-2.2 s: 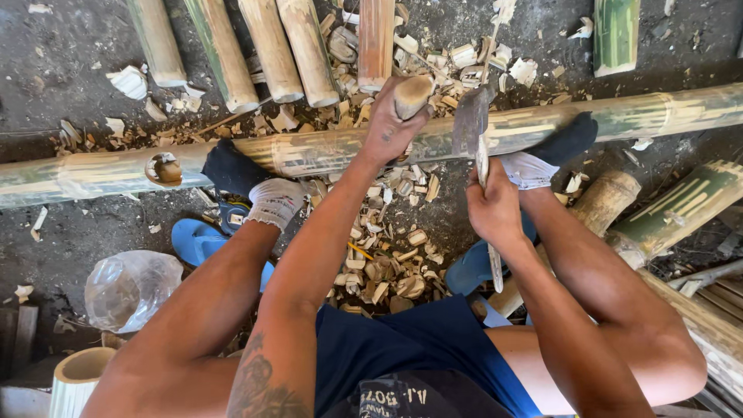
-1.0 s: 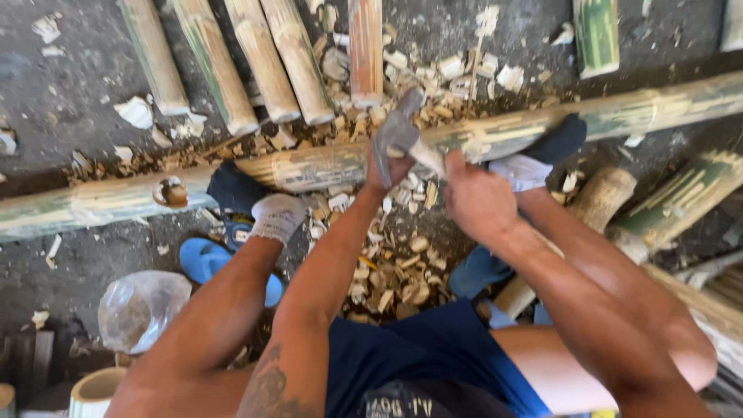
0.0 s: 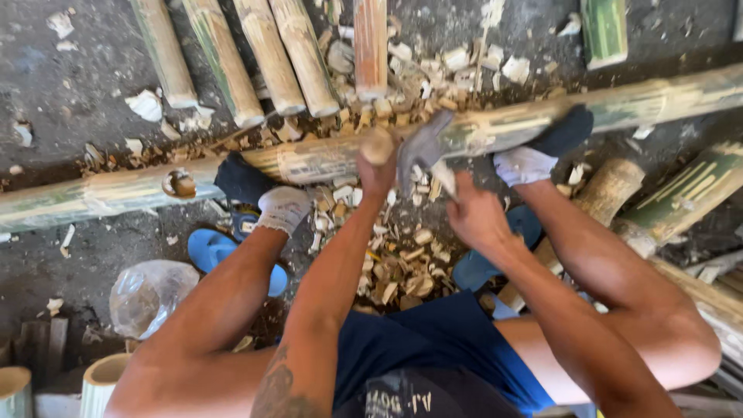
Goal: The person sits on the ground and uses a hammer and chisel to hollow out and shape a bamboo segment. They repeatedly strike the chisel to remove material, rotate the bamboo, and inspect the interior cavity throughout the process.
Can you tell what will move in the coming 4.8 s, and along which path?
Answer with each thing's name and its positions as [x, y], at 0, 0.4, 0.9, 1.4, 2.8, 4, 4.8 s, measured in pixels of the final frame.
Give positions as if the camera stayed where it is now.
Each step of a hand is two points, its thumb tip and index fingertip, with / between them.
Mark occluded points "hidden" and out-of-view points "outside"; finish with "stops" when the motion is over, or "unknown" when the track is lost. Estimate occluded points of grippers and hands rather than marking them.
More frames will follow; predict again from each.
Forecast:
claw hammer with wooden handle: [441, 172] [431, 199] [455, 134] [401, 120] [418, 172] [466, 243] [492, 273]
chisel with wooden handle: [376, 153] [391, 169] [371, 129] [375, 139] [391, 180] [405, 198] [405, 187]
left hand: [392, 144]/[383, 134] [396, 160]/[403, 149] [396, 124]/[378, 111] [396, 133]/[384, 112] [411, 168]/[402, 152] [411, 231]/[436, 209] [417, 212]/[422, 185]
right hand: [453, 201]/[460, 184] [450, 216]/[453, 204] [453, 150]/[461, 133] [435, 145]/[432, 128] [441, 188]/[446, 167] [460, 251]/[468, 239] [433, 228]/[442, 219]

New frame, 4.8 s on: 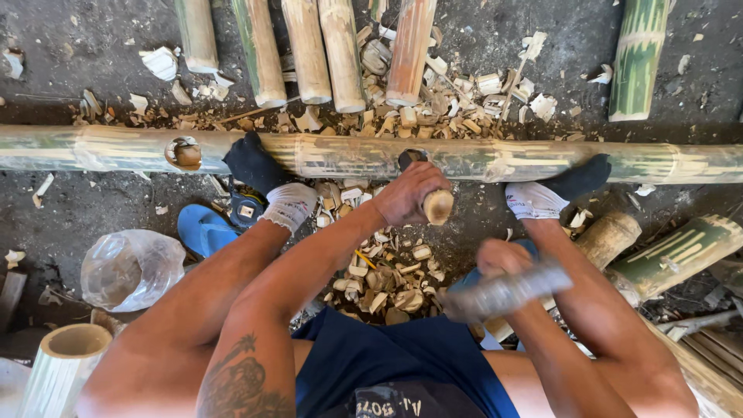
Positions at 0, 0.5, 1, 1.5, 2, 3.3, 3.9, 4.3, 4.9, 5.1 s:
claw hammer with wooden handle: [505, 288] [448, 220] [466, 238] [450, 247] [430, 216] [523, 196] [468, 255] [448, 274] [445, 277] [463, 227]
chisel with wooden handle: [427, 189] [411, 186] [416, 200] [413, 192] [414, 170] [433, 96] [421, 205] [424, 203] [427, 200] [423, 181]
left hand: [434, 216]/[446, 190] [421, 209]/[436, 178] [407, 222]/[437, 206] [407, 222]/[430, 197] [412, 186]/[423, 163] [466, 107]/[442, 64] [405, 221]/[433, 226] [411, 215]/[438, 213] [419, 216]/[445, 199] [417, 204]/[446, 187]
right hand: [454, 236]/[462, 227] [450, 227]/[458, 217] [459, 244]/[473, 245] [441, 255]/[458, 249] [422, 235]/[445, 237] [513, 207]/[517, 219] [461, 266]/[484, 263] [446, 281]/[475, 272] [443, 289]/[473, 273] [447, 261]/[474, 261]

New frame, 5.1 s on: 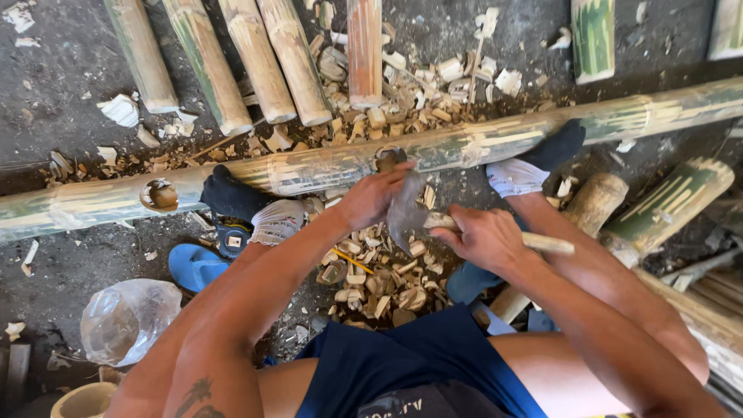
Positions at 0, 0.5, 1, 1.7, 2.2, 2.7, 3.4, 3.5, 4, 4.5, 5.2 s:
claw hammer with wooden handle: [439, 221] [433, 236] [432, 260] [439, 216] [473, 191] [488, 225] [475, 191] [481, 200] [453, 238] [425, 240] [393, 223]
chisel with wooden handle: [397, 180] [410, 188] [407, 194] [397, 178] [423, 199] [433, 179] [423, 168] [440, 210] [386, 198] [380, 189] [377, 170]
left hand: [397, 203]/[421, 182] [399, 207]/[425, 192] [404, 216]/[423, 202] [396, 202]/[421, 176] [419, 211]/[445, 206] [445, 204]/[466, 173] [441, 199]/[445, 179] [467, 222]/[466, 205] [383, 216]/[408, 204] [377, 196]/[399, 193] [379, 196]/[393, 170]
right hand: [428, 256]/[455, 252] [431, 250]/[455, 244] [430, 274]/[456, 263] [430, 237]/[457, 233] [467, 200]/[476, 201] [480, 230]/[491, 232] [471, 203]/[474, 205] [478, 213]/[481, 213] [450, 247]/[470, 246] [422, 252]/[451, 245] [388, 245]/[418, 231]

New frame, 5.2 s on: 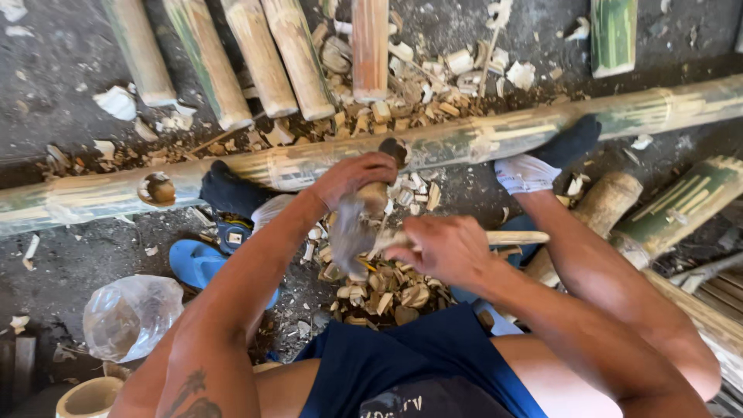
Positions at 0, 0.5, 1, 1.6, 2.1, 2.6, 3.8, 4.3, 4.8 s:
claw hammer with wooden handle: [392, 239] [399, 281] [418, 178] [440, 183] [490, 212] [454, 256] [474, 187] [432, 164] [470, 215]
chisel with wooden handle: [378, 180] [380, 181] [377, 157] [401, 185] [410, 198] [403, 193] [396, 189] [393, 198] [394, 198]
left hand: [380, 206]/[395, 181] [385, 201]/[399, 174] [398, 183]/[409, 152] [417, 203]/[425, 177] [405, 212]/[433, 203] [401, 199]/[429, 196] [396, 202]/[412, 182] [390, 199]/[411, 181] [395, 211]/[410, 194]
right hand: [387, 262]/[418, 247] [392, 281]/[418, 255] [422, 195]/[439, 192] [443, 190]/[446, 187] [488, 220]/[497, 229] [446, 264]/[472, 257] [475, 199]/[482, 198] [435, 169]/[440, 176] [466, 222]/[477, 226]

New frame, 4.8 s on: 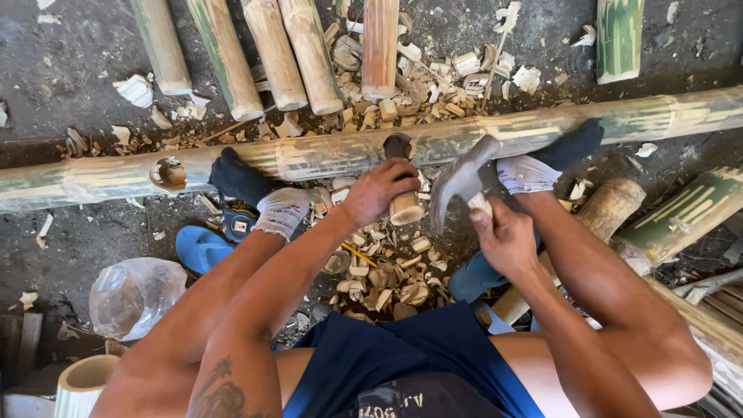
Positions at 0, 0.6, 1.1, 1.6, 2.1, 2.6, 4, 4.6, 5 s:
claw hammer with wooden handle: [477, 202] [442, 239] [439, 166] [437, 144] [449, 201] [460, 204] [458, 197] [466, 183] [678, 144]
chisel with wooden handle: [402, 186] [399, 176] [407, 176] [392, 140] [392, 230] [377, 224] stops
short reddish bamboo segment: [380, 38] [380, 38] [380, 38] [380, 38] [380, 38] [380, 38] [374, 25] [431, 42] [457, 102]
left hand: [401, 200]/[417, 183] [392, 193]/[414, 167] [407, 196]/[420, 169] [409, 162]/[410, 119] [388, 247]/[408, 241] [391, 168]/[397, 158] [418, 114]/[373, 49] [432, 132]/[406, 48] [470, 142]/[425, 39]
right hand: [473, 211]/[484, 216] [421, 238]/[447, 229] [435, 179]/[448, 179] [441, 151]/[446, 158] [455, 204]/[460, 207] [402, 130]/[407, 125] [439, 205]/[444, 181] [466, 193]/[469, 188] [635, 166]/[660, 159]

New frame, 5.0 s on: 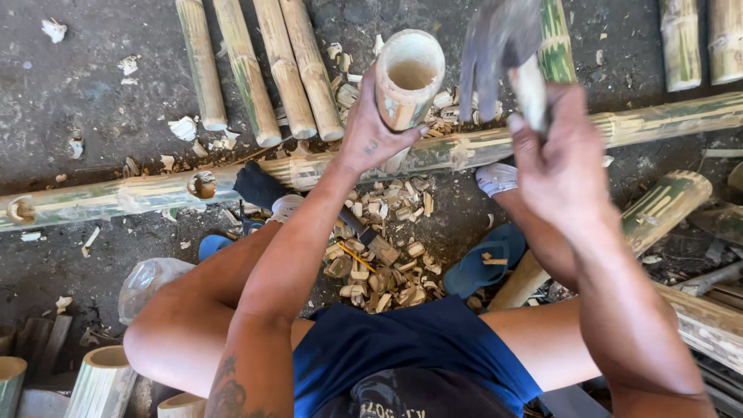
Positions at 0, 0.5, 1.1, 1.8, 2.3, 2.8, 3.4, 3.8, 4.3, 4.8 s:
claw hammer with wooden handle: [526, 87] [499, 115] [448, 192] [415, 197] stops
short reddish bamboo segment: [405, 99] [400, 101] [408, 93] [411, 86] [403, 80] [407, 85] [404, 82] [402, 83] [407, 222] [407, 217]
yellow pencil: [356, 257] [356, 257] [356, 257] [376, 220] [391, 189] [393, 186] [428, 167] [417, 165] [398, 139] [375, 144]
long bamboo pole with holes: [325, 170] [325, 170] [325, 170] [325, 170] [325, 170] [325, 170] [325, 170] [325, 170] [345, 158] [338, 157]
left hand: [424, 137]/[383, 63] [430, 132]/[389, 56] [431, 126]/[390, 58] [438, 128]/[396, 57] [423, 131]/[391, 57] [414, 144]/[391, 70] [412, 141]/[387, 67] [413, 145]/[396, 73] [402, 264]/[415, 206] [412, 260]/[418, 205]
right hand: [521, 120]/[535, 113] [535, 123]/[534, 94] [450, 200]/[454, 190] [355, 265]/[357, 265] [389, 194]/[385, 183] [391, 190]/[385, 179] [417, 171]/[408, 166] [420, 166]/[411, 165] [394, 145]/[395, 151] [371, 150]/[376, 155]

